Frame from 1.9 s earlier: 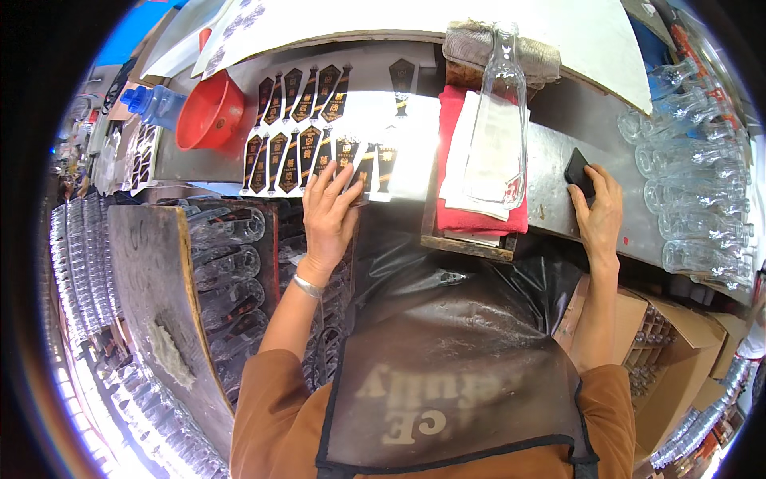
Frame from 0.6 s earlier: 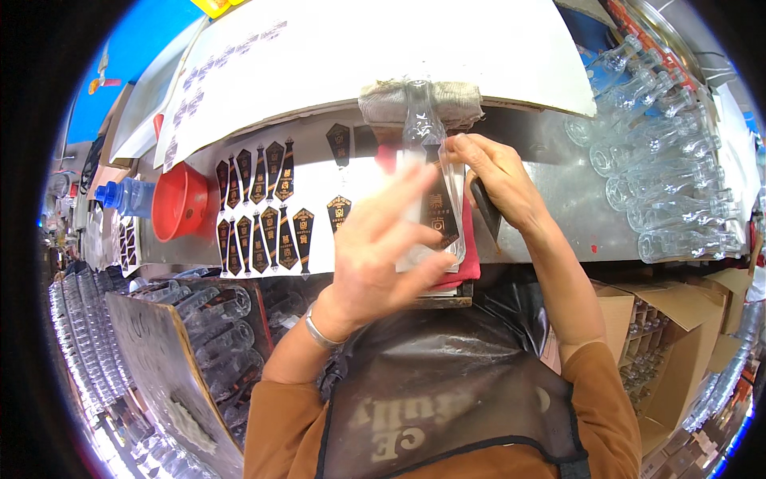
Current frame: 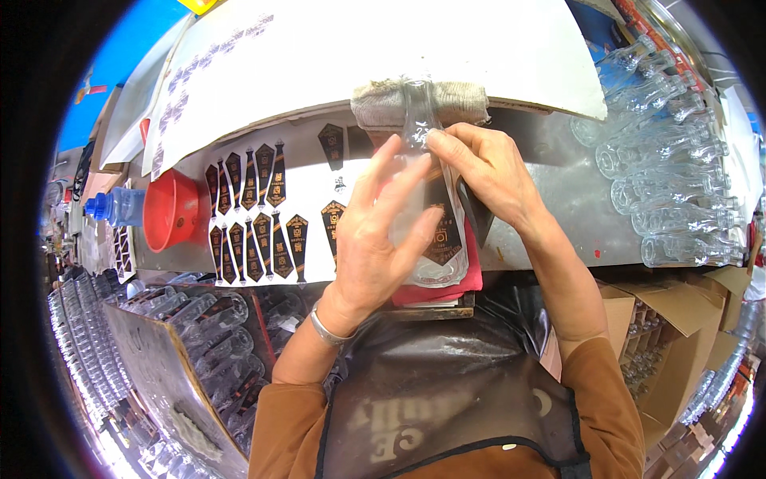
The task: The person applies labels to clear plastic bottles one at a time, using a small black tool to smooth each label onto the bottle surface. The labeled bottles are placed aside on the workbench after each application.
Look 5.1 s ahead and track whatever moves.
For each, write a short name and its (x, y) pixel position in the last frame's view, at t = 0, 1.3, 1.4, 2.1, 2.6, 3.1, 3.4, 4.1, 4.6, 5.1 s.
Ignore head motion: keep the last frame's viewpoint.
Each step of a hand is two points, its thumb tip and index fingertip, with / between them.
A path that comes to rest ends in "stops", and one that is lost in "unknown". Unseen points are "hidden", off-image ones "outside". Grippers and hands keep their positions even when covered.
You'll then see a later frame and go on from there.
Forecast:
small black scraper: (476, 213) (486, 288) (485, 288) (494, 285) (463, 99) (472, 277) (493, 211) (488, 212) (476, 139) (469, 101)
left hand: (433, 212)/(423, 160) (422, 228)/(399, 171) (424, 229)/(398, 171) (426, 229)/(398, 172) (431, 232)/(398, 172) (372, 198)/(371, 165) (399, 125)/(434, 140) (401, 131)/(435, 146) (393, 132)/(439, 142) (407, 134)/(439, 142)
right hand: (429, 137)/(432, 148) (448, 228)/(447, 191) (449, 229)/(446, 194) (468, 209)/(453, 196) (462, 87)/(456, 58) (488, 269)/(471, 259) (474, 141)/(458, 154) (431, 134)/(436, 153) (479, 130)/(474, 98) (468, 102)/(462, 73)

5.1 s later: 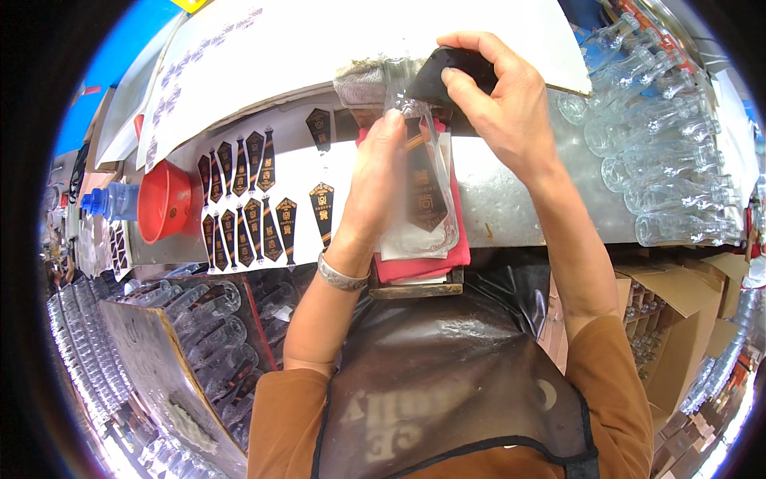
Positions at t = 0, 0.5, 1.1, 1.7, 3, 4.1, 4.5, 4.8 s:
clear bottle: (416, 165) (413, 164) (413, 167) (413, 165) (414, 150) stops
small black scraper: (448, 75) (433, 236) (455, 110) (435, 198) (512, 270) (519, 266) (503, 296) (463, 270)
clear label with text and barcode: hidden hidden hidden hidden (189, 106) (194, 113) (192, 122) (254, 106)
left hand: (389, 111)/(421, 118) (340, 141)/(365, 123) (427, 255)/(378, 167) (429, 240)/(377, 169) (220, 101)/(196, 108) (205, 113)/(183, 104) (196, 136)/(190, 127) (242, 125)/(246, 110)
right hand: (447, 76)/(440, 50) (438, 222)/(411, 207) (459, 123)/(452, 103) (449, 201)/(431, 190) (500, 196)/(492, 180) (505, 195)/(500, 182) (459, 243)/(467, 179) (442, 236)/(454, 181)

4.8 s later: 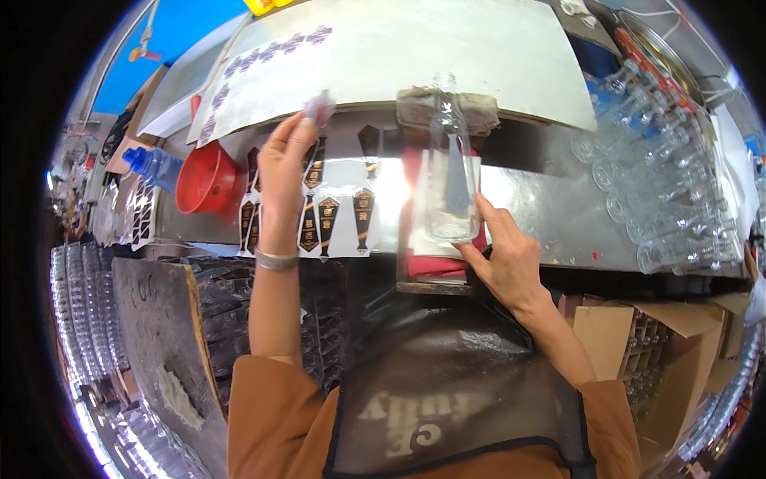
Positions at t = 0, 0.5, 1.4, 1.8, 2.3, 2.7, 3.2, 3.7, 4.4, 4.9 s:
clear bottle: (451, 168) (448, 164) (450, 168) (448, 169) (447, 167) (446, 167) (448, 170) (446, 178) (443, 175) (423, 168)
small black scraper: (481, 275) (487, 266) (498, 248) (492, 251) (488, 247) (488, 247) (502, 175) (437, 157) (450, 243) (506, 135)
clear label with text and barcode: (320, 109) (455, 177) (453, 176) (450, 176) (449, 175) (449, 176) (453, 180) (452, 186) (448, 180) (416, 178)
left hand: (308, 122)/(311, 111) (444, 237)/(453, 198) (437, 196)/(443, 157) (445, 199)/(448, 154) (443, 198)/(447, 154) (444, 199)/(446, 153) (445, 201)/(448, 155) (457, 201)/(402, 124) (444, 246)/(405, 165) (431, 86)/(418, 60)
right hand: (465, 245)/(480, 197) (459, 244)/(476, 192) (473, 185)/(471, 166) (463, 195)/(465, 170) (463, 191)/(466, 171) (463, 192)/(465, 171) (512, 158)/(498, 152) (443, 152)/(429, 137) (463, 228)/(448, 213) (498, 134)/(499, 121)

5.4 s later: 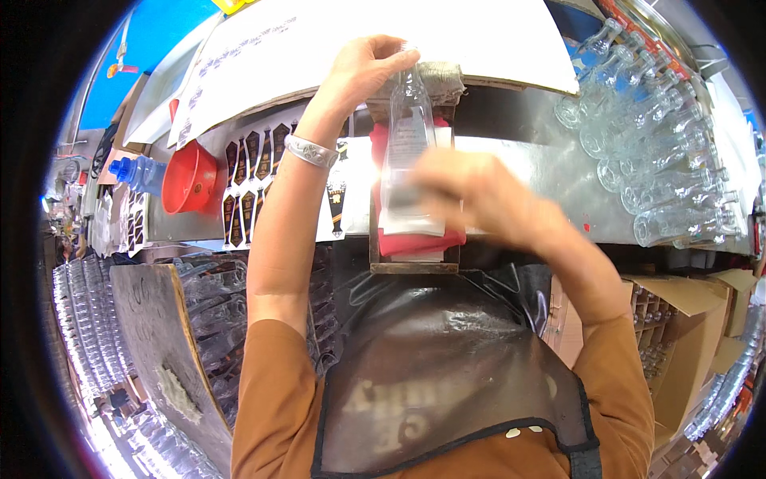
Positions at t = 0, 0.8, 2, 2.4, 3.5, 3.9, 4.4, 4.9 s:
clear bottle: (410, 141) (408, 151) hidden (112, 314) stops
clear bottle: hidden hidden hidden (628, 117) (449, 129) (420, 144) stops
small black scraper: (413, 194) (499, 77) (480, 111) (488, 113) (524, 125) (467, 249) (506, 251) (391, 226)
black and gold tie-shaped label: (303, 206) (303, 206) (303, 206) (303, 206) (303, 206) (303, 206) (306, 211) (321, 172)
left hand: (417, 57)/(400, 47) (431, 50)/(418, 45) (79, 285)/(73, 297) unknown
right hand: (422, 196)/(408, 184) (510, 78)/(515, 64) (526, 87)/(507, 83) (636, 44)/(648, 38) (485, 55)/(479, 33) (448, 197)/(452, 162) (495, 189)/(486, 177) (364, 185)/(364, 159)

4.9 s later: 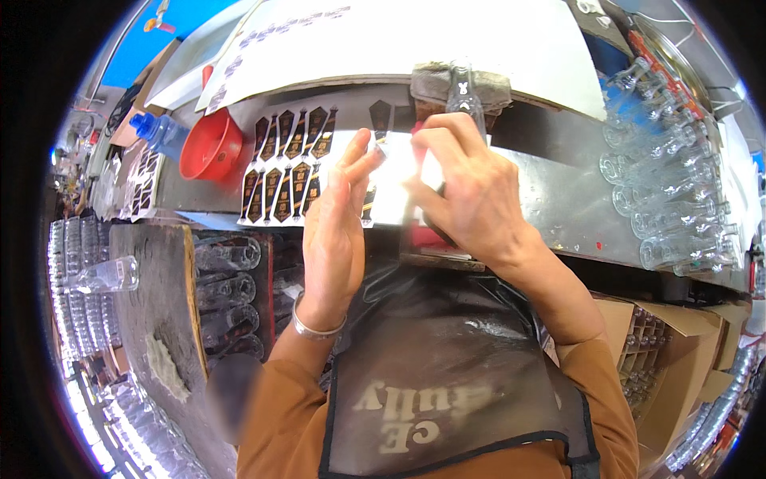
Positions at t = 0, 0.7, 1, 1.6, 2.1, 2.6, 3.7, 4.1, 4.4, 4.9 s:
clear bottle: (467, 138) (459, 153) (462, 149) (462, 147) (461, 153) (462, 151) stops
small black scraper: (438, 216) (497, 177) (510, 219) (503, 233) (508, 245) (503, 246) (511, 178) (515, 184) (510, 194) (509, 197)
black and gold tie-shaped label: (377, 153) (464, 166) (469, 165) (470, 166) (468, 162) (468, 157) (477, 163) stops
left hand: (330, 174)/(376, 154) (462, 177)/(424, 119) (450, 164)/(434, 115) (464, 149)/(464, 106) (452, 180)/(439, 143) (455, 182)/(439, 142) (465, 175)/(470, 132) (465, 174)/(463, 125) (462, 160)/(456, 111) (464, 160)/(458, 112)
right hand: (415, 174)/(422, 148) (463, 125)/(475, 117) (483, 152)/(484, 141) (472, 175)/(482, 143) (480, 183)/(479, 161) (476, 184)/(476, 160) (490, 132)/(468, 105) (500, 136)/(478, 102) (495, 147)/(475, 109) (493, 146)/(477, 106)

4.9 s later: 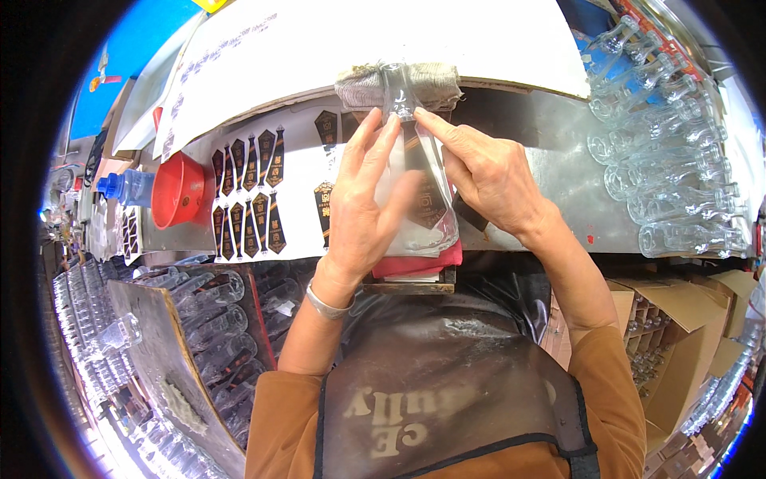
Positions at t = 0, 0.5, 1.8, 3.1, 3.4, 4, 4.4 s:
small black scraper: (472, 213) (472, 214) (412, 78) (466, 264) (492, 242) (478, 261) (478, 253)
left hand: (414, 176)/(397, 121) (416, 178)/(399, 122) (422, 176)/(364, 109) (421, 249)/(380, 167) (414, 211)/(374, 150) (410, 194)/(378, 145) (401, 155)/(376, 121)
right hand: (448, 151)/(417, 111) (449, 153)/(415, 113) (418, 77)/(393, 53) (459, 249)/(442, 236) (469, 188)/(460, 186) (432, 208)/(444, 182) (434, 194)/(440, 178)

